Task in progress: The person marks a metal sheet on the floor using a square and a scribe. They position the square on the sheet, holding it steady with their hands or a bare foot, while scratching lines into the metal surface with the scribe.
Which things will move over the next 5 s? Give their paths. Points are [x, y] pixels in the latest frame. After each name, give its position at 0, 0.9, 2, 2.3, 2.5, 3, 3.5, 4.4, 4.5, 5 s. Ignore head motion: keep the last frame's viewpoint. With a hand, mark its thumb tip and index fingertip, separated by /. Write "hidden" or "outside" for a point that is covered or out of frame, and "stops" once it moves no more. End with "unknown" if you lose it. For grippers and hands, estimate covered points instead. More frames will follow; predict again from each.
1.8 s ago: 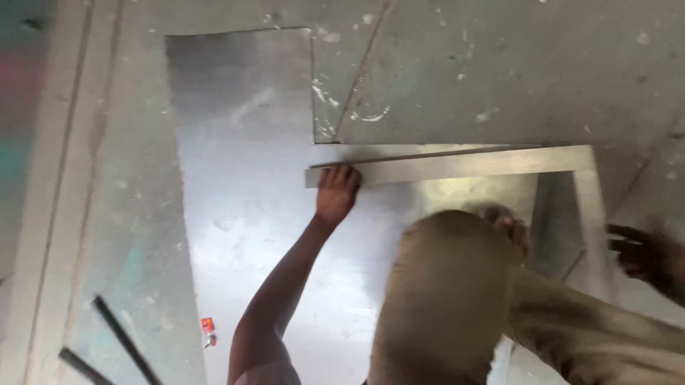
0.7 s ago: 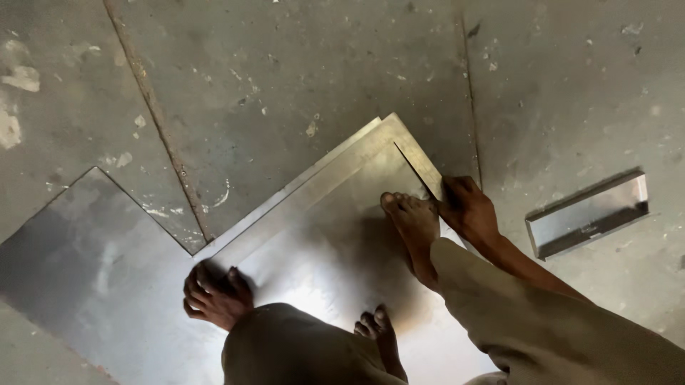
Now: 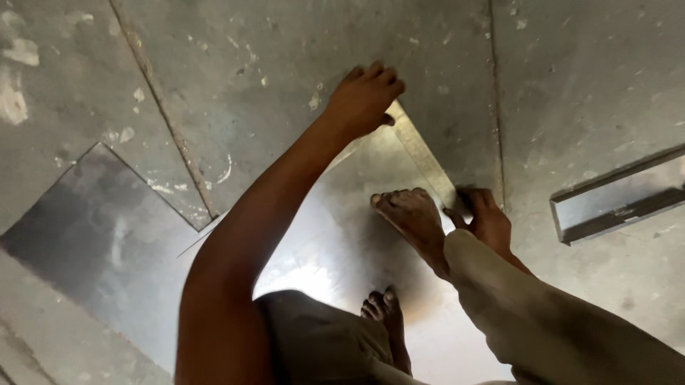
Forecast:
steel L-shaped square: [340, 156] [349, 151] [356, 149] [354, 152] [353, 152] [347, 155] [349, 151] [321, 165] [306, 177] [240, 235]
thin metal scribe: [462, 203] [468, 211] [469, 209] [469, 214] [470, 212] [474, 215] [491, 210] [341, 131] [280, 164] [180, 254]
left hand: [392, 124]/[400, 89] [386, 130]/[411, 91] [391, 130]/[409, 96] [393, 133]/[411, 94] [393, 132]/[409, 95] [392, 131]/[405, 98] [391, 132]/[409, 96] [198, 267]/[178, 300] [206, 252]/[183, 299] [199, 251]/[168, 305]
right hand: [447, 211]/[460, 190] [448, 212]/[463, 194] [449, 214]/[464, 195] [452, 213]/[465, 194] [451, 212]/[465, 196] [453, 213]/[474, 192] [480, 209]/[489, 195] [354, 132]/[321, 125] [288, 152]/[263, 151] [180, 244]/[176, 247]

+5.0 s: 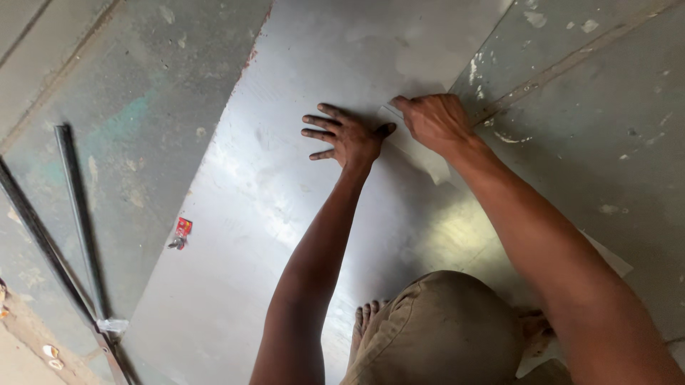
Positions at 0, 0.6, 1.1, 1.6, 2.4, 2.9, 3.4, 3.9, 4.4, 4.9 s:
steel L-shaped square: [437, 171] [440, 175] [503, 201] [489, 191] [525, 216] [528, 220] [560, 267] [680, 258] [564, 284] [548, 315]
thin metal scribe: [394, 110] [392, 112] [421, 118] [451, 125] [547, 342] outside hidden hidden hidden hidden
left hand: [396, 127]/[317, 107] [394, 126]/[316, 107] [396, 127]/[316, 107] [394, 126]/[315, 107] [394, 123]/[318, 103] [443, 192]/[453, 155] [464, 256]/[483, 228] [575, 309]/[560, 304] [517, 328]/[501, 314] [567, 320]/[606, 286]
right hand: [410, 109]/[400, 102] [407, 114]/[393, 104] [589, 250]/[565, 222] [467, 139]/[455, 117] outside/[668, 302] outside outside outside [474, 384]/outside outside

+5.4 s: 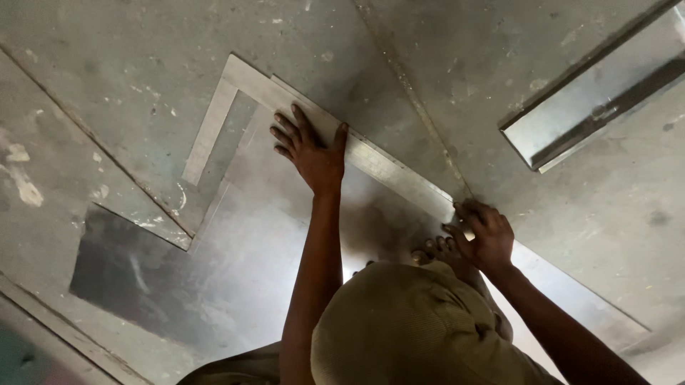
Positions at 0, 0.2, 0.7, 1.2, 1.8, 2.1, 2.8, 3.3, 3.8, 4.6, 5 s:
steel L-shaped square: [348, 147] [350, 149] [351, 147] [330, 131] [329, 126] [321, 121] [316, 121] [327, 124] [318, 127] stops
thin metal scribe: [463, 221] [464, 225] [463, 227] [463, 225] [418, 142] [431, 157] [458, 187] [475, 207] [455, 221] stops
left hand: [348, 126]/[293, 104] [347, 126]/[291, 105] [347, 126]/[293, 106] [389, 171]/[326, 129] [388, 170]/[325, 127] [390, 169]/[328, 127] [393, 171]/[333, 125] [390, 169]/[326, 125] [343, 131]/[288, 118] stops
right hand: [449, 226]/[458, 207] [447, 228]/[456, 208] [447, 229]/[455, 207] [450, 228]/[457, 207] [422, 153]/[420, 138] [326, 92]/[307, 76] [360, 139]/[350, 131] [485, 221]/[479, 206] [444, 237]/[454, 210] stops

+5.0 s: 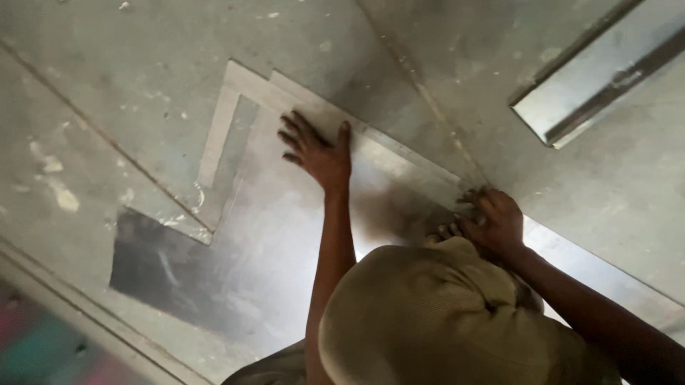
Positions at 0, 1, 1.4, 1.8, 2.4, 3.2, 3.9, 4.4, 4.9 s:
steel L-shaped square: [321, 121] [319, 121] [315, 119] [320, 122] [322, 120] [324, 126] [313, 110] [324, 118] [260, 112]
thin metal scribe: [471, 205] [468, 206] [466, 206] [465, 203] [469, 206] [403, 91] [463, 158] [497, 196] [613, 130]
left hand: [349, 123]/[292, 112] [353, 128]/[294, 113] [381, 161]/[316, 123] [381, 161]/[316, 122] [384, 160]/[319, 122] [394, 167]/[327, 125] [398, 168]/[335, 124] [396, 168]/[329, 126] [336, 168]/[326, 178]
right hand: [459, 216]/[467, 197] [456, 217]/[466, 197] [454, 218]/[464, 198] [455, 219]/[465, 198] [458, 218]/[467, 199] [411, 104]/[405, 90] [318, 95]/[308, 89] [508, 201]/[506, 194] [624, 138]/[617, 125]

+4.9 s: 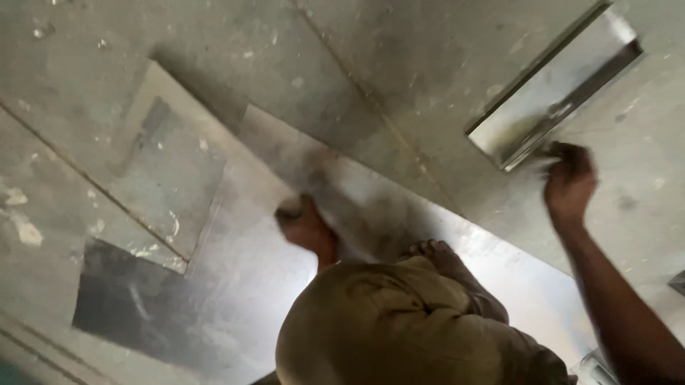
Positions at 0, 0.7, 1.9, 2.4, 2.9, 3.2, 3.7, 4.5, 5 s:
steel L-shaped square: [230, 144] [354, 94] [385, 119] [401, 134] [404, 134] [403, 132] [412, 101] [419, 79] [413, 79]
thin metal scribe: [548, 153] hidden hidden hidden hidden hidden [549, 58] [551, 80] [550, 81]
folded sheet-metal tray: [554, 88] [435, 81] [437, 86] [439, 91] [441, 93] [439, 93] [441, 103] stops
left hand: [306, 194]/[297, 204] [311, 168]/[289, 160] [324, 187]/[308, 174] [339, 191]/[325, 191] [336, 186]/[322, 189] [336, 187]/[322, 191] [322, 162]/[304, 164] [339, 81]/[331, 72] [339, 82]/[332, 73]
right hand: [558, 160]/[551, 149] [460, 62]/[463, 42] [490, 85]/[499, 61] [471, 112]/[485, 90] [478, 105]/[484, 89] [481, 106]/[484, 88] [506, 80]/[521, 43] [538, 81]/[545, 72] [533, 80]/[537, 72]

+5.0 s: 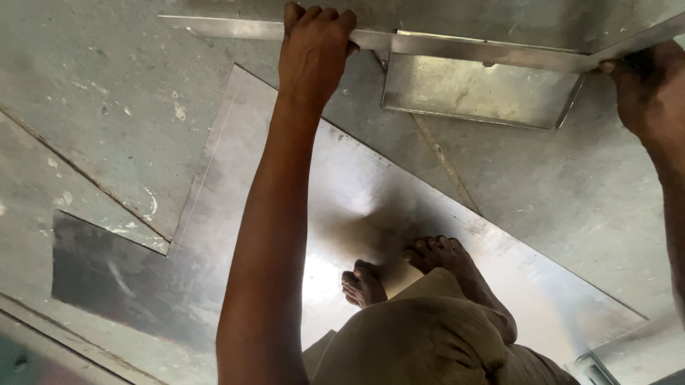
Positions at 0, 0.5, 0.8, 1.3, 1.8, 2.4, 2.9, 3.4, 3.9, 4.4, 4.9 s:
steel L-shaped square: [449, 48] [453, 49] [453, 50] [444, 90] [448, 86] [259, 140] [225, 203] [240, 179] stops
thin metal scribe: [628, 64] [627, 65] [621, 81] [613, 105] [611, 98] [527, 72] [441, 45] [258, 162] [261, 166] [239, 206] [262, 182]
folded sheet-metal tray: [482, 86] [482, 86] [482, 86] [482, 86] [482, 86] [487, 77] outside stops
left hand: [355, 45]/[347, 32] [356, 44]/[347, 32] [356, 49]/[348, 36] [353, 84]/[347, 73] [351, 83]/[347, 71] [193, 226]/[170, 221] [212, 274]/[192, 274] [219, 238]/[198, 232] [225, 235]/[202, 229] stops
right hand: [606, 61]/[614, 50] [613, 64]/[632, 54] [610, 67]/[628, 62] [595, 110]/[609, 106] [592, 105]/[608, 99] [478, 128]/[473, 117] [421, 45]/[429, 41] [258, 164]/[251, 157] [260, 167]/[253, 161] [242, 207]/[233, 206] [266, 184]/[255, 180]

